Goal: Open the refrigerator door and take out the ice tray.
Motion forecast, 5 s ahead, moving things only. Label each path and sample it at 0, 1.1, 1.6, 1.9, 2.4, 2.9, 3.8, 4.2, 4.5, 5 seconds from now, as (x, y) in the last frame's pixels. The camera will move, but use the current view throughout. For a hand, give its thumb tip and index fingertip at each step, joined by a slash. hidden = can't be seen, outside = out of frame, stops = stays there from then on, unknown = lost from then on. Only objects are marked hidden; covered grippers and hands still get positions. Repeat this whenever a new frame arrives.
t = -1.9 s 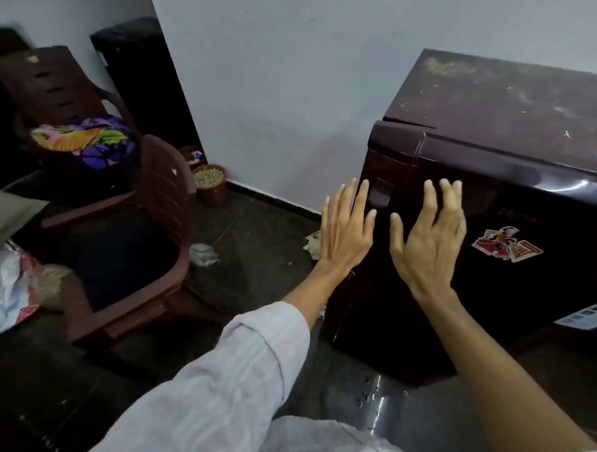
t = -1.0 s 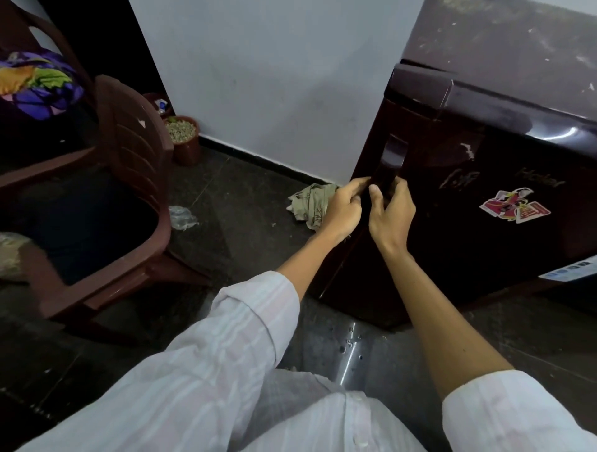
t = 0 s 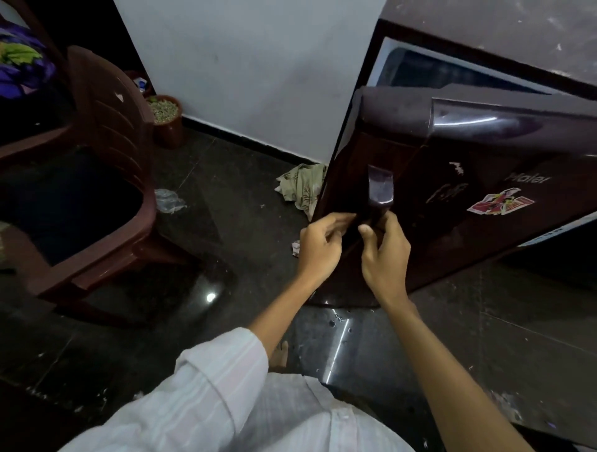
maroon refrigerator door: (462, 200) (561, 321) outside outside outside outside (577, 238) stops
left hand: (339, 233)/(353, 216) outside outside outside outside outside (449, 314)/(442, 275) (427, 221)/(427, 189) (436, 172)/(434, 145) (438, 109)/(432, 90)
right hand: (364, 224)/(370, 215) outside outside outside outside outside (462, 314)/(492, 289) (445, 222)/(476, 198) (445, 173)/(473, 153) (455, 121)/(472, 102)

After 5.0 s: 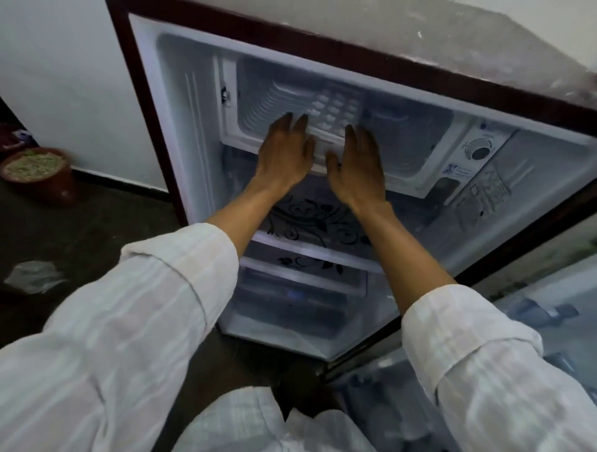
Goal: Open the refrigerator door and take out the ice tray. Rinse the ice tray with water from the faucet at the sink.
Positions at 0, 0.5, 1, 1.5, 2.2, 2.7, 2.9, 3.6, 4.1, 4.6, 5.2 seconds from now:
white plastic ice tray: (333, 112) (328, 112) (312, 113) (313, 162) (232, 243) (113, 318) (45, 388) hidden hidden hidden hidden
left hand: (310, 137)/(300, 113) (302, 115)/(289, 110) (284, 127)/(274, 121) (251, 175)/(246, 145) (141, 265)/(138, 249) outside outside unknown
right hand: (333, 151)/(353, 126) (312, 147)/(315, 137) (314, 140)/(311, 135) (363, 147)/(389, 148) (298, 226)/(302, 217) (189, 264)/(189, 252) (135, 301)/(134, 286) outside unknown

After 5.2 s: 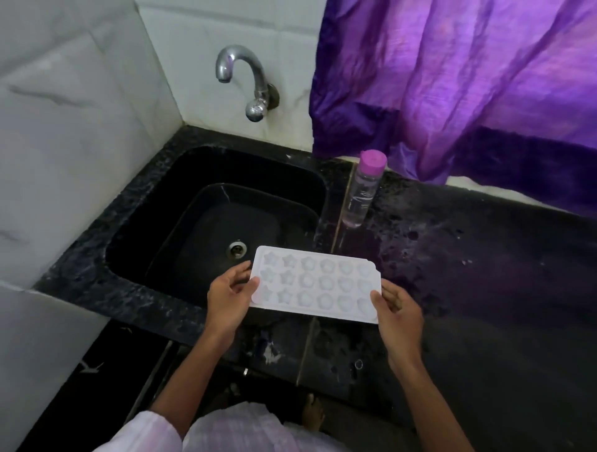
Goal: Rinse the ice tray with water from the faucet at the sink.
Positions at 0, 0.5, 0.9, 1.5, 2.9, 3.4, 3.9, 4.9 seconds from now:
white plastic ice tray: (315, 284) (245, 216) (221, 181) (222, 178) (216, 174) (204, 177) (199, 174) (205, 187)
left hand: (256, 279)/(250, 263) (198, 218)/(198, 215) (174, 176)/(177, 173) (176, 170)/(180, 167) (169, 169)/(171, 168) (152, 172)/(154, 169) (144, 172)/(147, 171) (157, 195)/(156, 191)
right hand: (374, 292)/(377, 280) (298, 209)/(301, 201) (264, 136)/(272, 136) (248, 100)/(263, 119) (250, 144)/(259, 148) (243, 159)/(242, 159) (234, 154)/(234, 156) (252, 110)/(258, 118)

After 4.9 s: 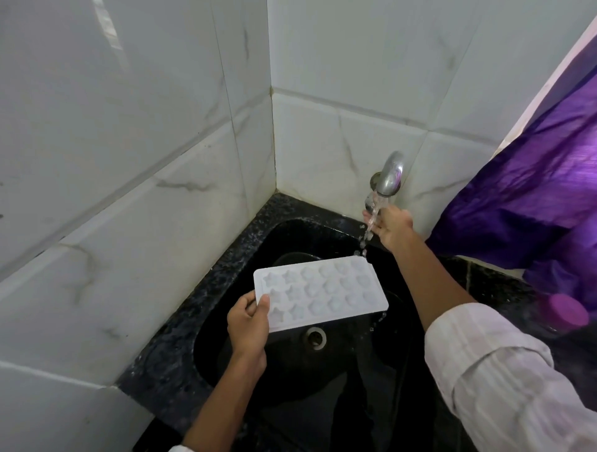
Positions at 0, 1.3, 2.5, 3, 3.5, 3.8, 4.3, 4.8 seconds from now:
white plastic ice tray: (320, 293) (320, 278) (296, 262) (317, 269) (320, 269) (323, 270) (321, 270) (317, 273)
left hand: (266, 295)/(266, 292) (268, 280)/(267, 278) (254, 275)/(251, 276) (272, 277)/(269, 276) (280, 276)/(275, 274) (281, 280)/(277, 278) (273, 281)/(279, 272) (269, 283)/(274, 274)
right hand: (372, 202)/(374, 208) (369, 218)/(360, 234) (366, 253)/(358, 253) (360, 251)/(356, 250) (360, 250)/(360, 248) (361, 251)/(360, 250) (358, 254)/(358, 251) (356, 255)/(356, 253)

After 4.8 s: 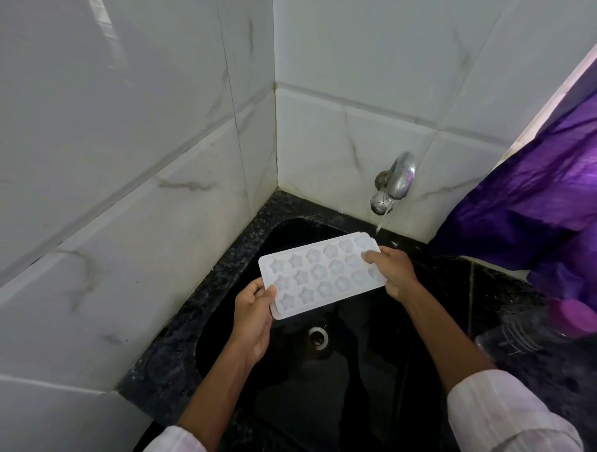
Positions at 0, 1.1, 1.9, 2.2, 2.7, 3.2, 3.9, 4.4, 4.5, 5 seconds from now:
white plastic ice tray: (323, 275) (318, 273) (308, 271) (277, 253) (279, 264) (312, 266) stops
left hand: (274, 286)/(279, 277) (271, 286)/(277, 277) (263, 282)/(264, 272) (253, 286)/(259, 274) (247, 284)/(248, 279) (274, 289)/(274, 281) stops
right hand: (361, 257)/(362, 254) (358, 251)/(358, 250) (351, 254)/(349, 251) (341, 273)/(339, 268) (356, 275)/(352, 272) (371, 250)/(361, 248) (357, 264)/(360, 259) stops

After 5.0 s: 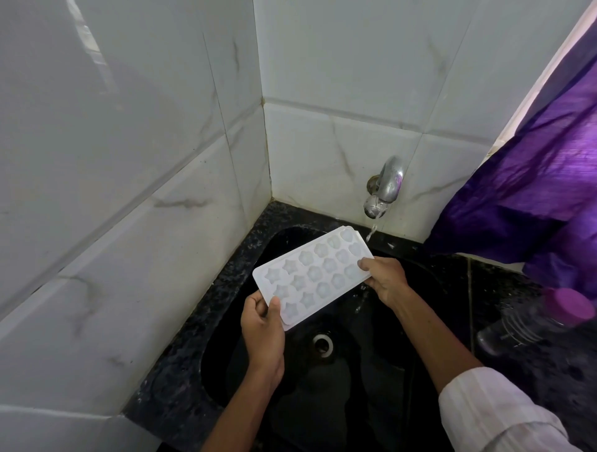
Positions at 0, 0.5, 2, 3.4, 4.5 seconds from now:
white plastic ice tray: (314, 277) (313, 280) (344, 292) (338, 286) (348, 329)
left hand: (274, 297)/(273, 291) (272, 302)/(270, 296) (289, 297)/(293, 291) (288, 291)/(290, 285) (296, 337)/(304, 340)
right hand: (357, 267)/(356, 262) (357, 270)/(354, 265) (378, 252)/(376, 253) (359, 257)/(383, 256) (393, 315)/(388, 320)

